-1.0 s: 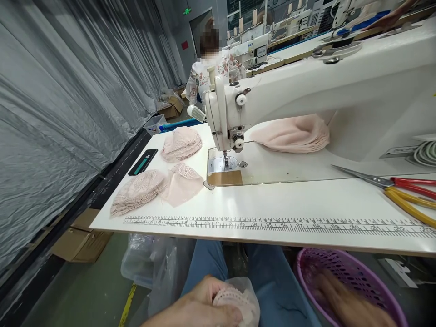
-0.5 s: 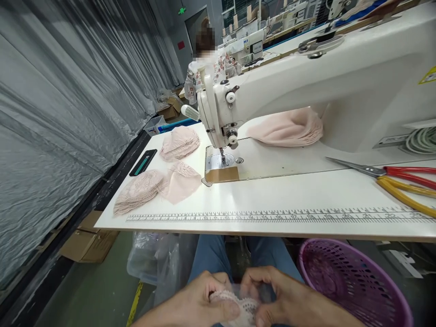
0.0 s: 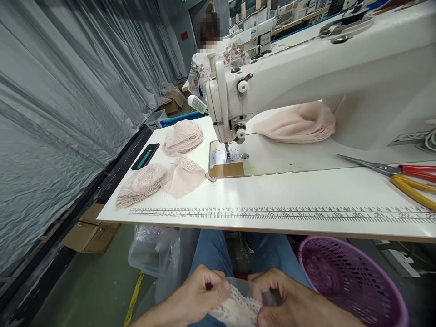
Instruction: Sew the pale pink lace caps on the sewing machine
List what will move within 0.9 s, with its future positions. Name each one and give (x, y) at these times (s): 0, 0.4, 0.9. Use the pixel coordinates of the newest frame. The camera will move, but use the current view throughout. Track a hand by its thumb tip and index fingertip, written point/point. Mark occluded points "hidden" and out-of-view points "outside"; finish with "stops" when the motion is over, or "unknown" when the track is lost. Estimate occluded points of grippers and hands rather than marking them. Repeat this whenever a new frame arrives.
left hand: (239, 287)/(216, 308) (246, 298)/(219, 311) outside/(230, 316)

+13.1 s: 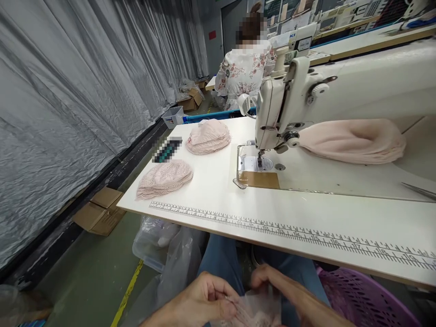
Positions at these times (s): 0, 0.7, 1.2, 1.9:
pale pink lace cap: (253, 311) (246, 318) (244, 317) (251, 323)
left hand: (236, 310)/(242, 307) outside/(242, 320) outside outside

